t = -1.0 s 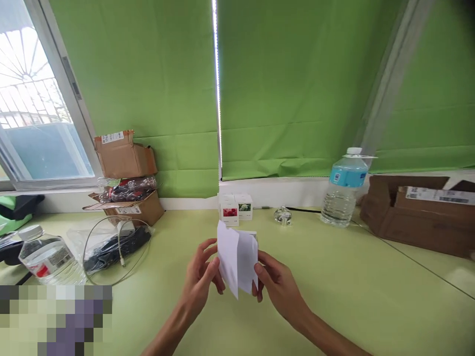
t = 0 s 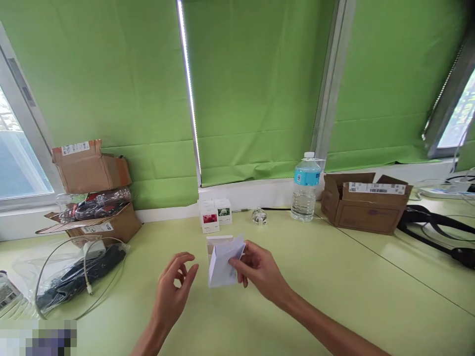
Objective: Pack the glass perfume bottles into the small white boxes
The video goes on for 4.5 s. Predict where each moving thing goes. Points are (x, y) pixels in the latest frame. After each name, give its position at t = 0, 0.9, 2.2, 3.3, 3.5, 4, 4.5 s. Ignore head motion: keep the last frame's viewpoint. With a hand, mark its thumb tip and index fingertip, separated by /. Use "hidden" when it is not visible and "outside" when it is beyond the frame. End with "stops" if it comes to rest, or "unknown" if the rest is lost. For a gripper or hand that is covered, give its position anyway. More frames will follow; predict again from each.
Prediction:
folded white paper insert: (226, 262) (228, 236) hidden hidden hidden hidden hidden
small white perfume box: (215, 244) (231, 267) (228, 262) (207, 245) stops
round glass perfume bottle: (259, 217) (259, 217) hidden (265, 225) (268, 236) (262, 264) (262, 265)
left hand: (196, 269)/(197, 261) (221, 261)/(213, 251) (227, 273)/(222, 258) (208, 254)/(197, 242) (202, 252)/(189, 239) (241, 285)/(241, 282) (243, 276)/(241, 273)
right hand: (232, 261)/(231, 258) (235, 233)/(234, 230) (258, 217)/(253, 216) (268, 224)/(267, 220) (274, 239)/(271, 233) (271, 268)/(262, 255) (282, 278)/(279, 278)

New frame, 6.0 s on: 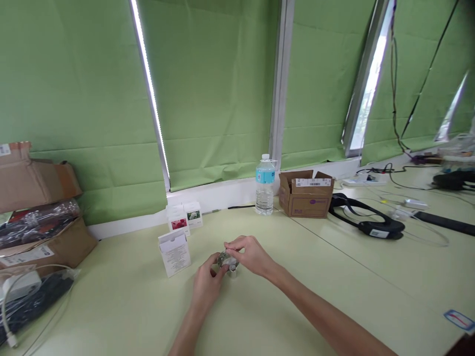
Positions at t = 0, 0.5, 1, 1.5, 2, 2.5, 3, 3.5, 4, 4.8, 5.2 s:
small white perfume box: (175, 253) (175, 253) (175, 253) (175, 253) (175, 253) (175, 253) (175, 253) (177, 253) (220, 269) (222, 270) (224, 269)
round glass perfume bottle: (226, 263) (226, 262) (226, 262) (221, 259) (225, 260) (224, 262) (226, 261) (226, 260) (228, 249) (223, 261) (224, 262)
left hand: (226, 266)/(226, 258) (226, 265)/(226, 259) (226, 265)/(225, 257) (222, 262)/(221, 256) (224, 266)/(225, 258) (225, 265)/(225, 259) (211, 258)/(206, 246) (172, 257)/(169, 245) (210, 270)/(219, 268) (215, 275)/(215, 251) (217, 275)/(217, 251)

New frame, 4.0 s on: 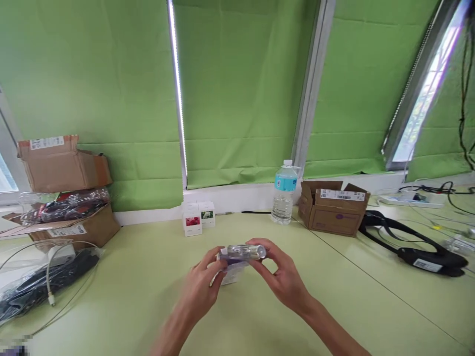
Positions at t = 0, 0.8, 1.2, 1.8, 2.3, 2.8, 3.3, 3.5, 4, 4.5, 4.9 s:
round glass perfume bottle: (241, 253) (235, 264) (237, 265) (237, 268) (232, 269) (230, 261) hidden hidden hidden hidden hidden
left hand: (221, 270)/(230, 270) (226, 277)/(227, 253) (227, 277)/(230, 254) (227, 278)/(230, 256) (228, 278)/(231, 257) (224, 270)/(221, 254) (223, 263)/(227, 260) (220, 258)/(215, 256) (222, 256)/(216, 249) (222, 259)/(227, 255) (228, 267)/(232, 257)
right hand: (255, 259)/(250, 246) (249, 273)/(242, 256) (248, 273)/(240, 258) (246, 276)/(241, 262) (245, 275)/(238, 277) (247, 277)/(238, 257) (250, 271)/(238, 258) (246, 271)/(237, 254) (243, 276)/(239, 252) (244, 267)/(236, 251) (246, 262)/(237, 253)

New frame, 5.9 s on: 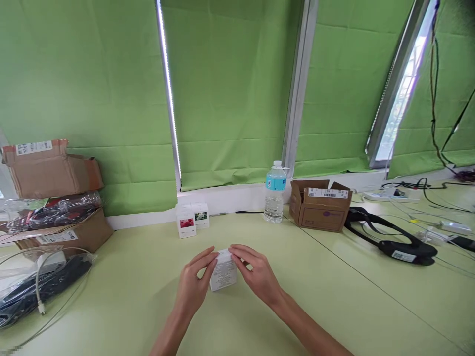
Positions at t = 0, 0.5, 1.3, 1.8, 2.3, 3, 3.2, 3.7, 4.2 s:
small white perfume box: (223, 271) (222, 270) (223, 271) (224, 271) (223, 269) (222, 263) (216, 266) (216, 241) (201, 219)
left hand: (214, 263)/(220, 255) (214, 263)/(220, 255) (215, 269)/(220, 255) (214, 270)/(221, 257) (214, 268)/(217, 255) (219, 271)/(211, 253) (217, 269)/(212, 252) (191, 256)/(196, 263) (198, 257)/(199, 269)
right hand: (236, 257)/(227, 250) (236, 257)/(227, 250) (236, 260)/(227, 251) (235, 260)/(226, 253) (237, 263)/(228, 251) (221, 282)/(223, 260) (223, 279)/(221, 266) (223, 246)/(222, 238) (208, 231)/(211, 224)

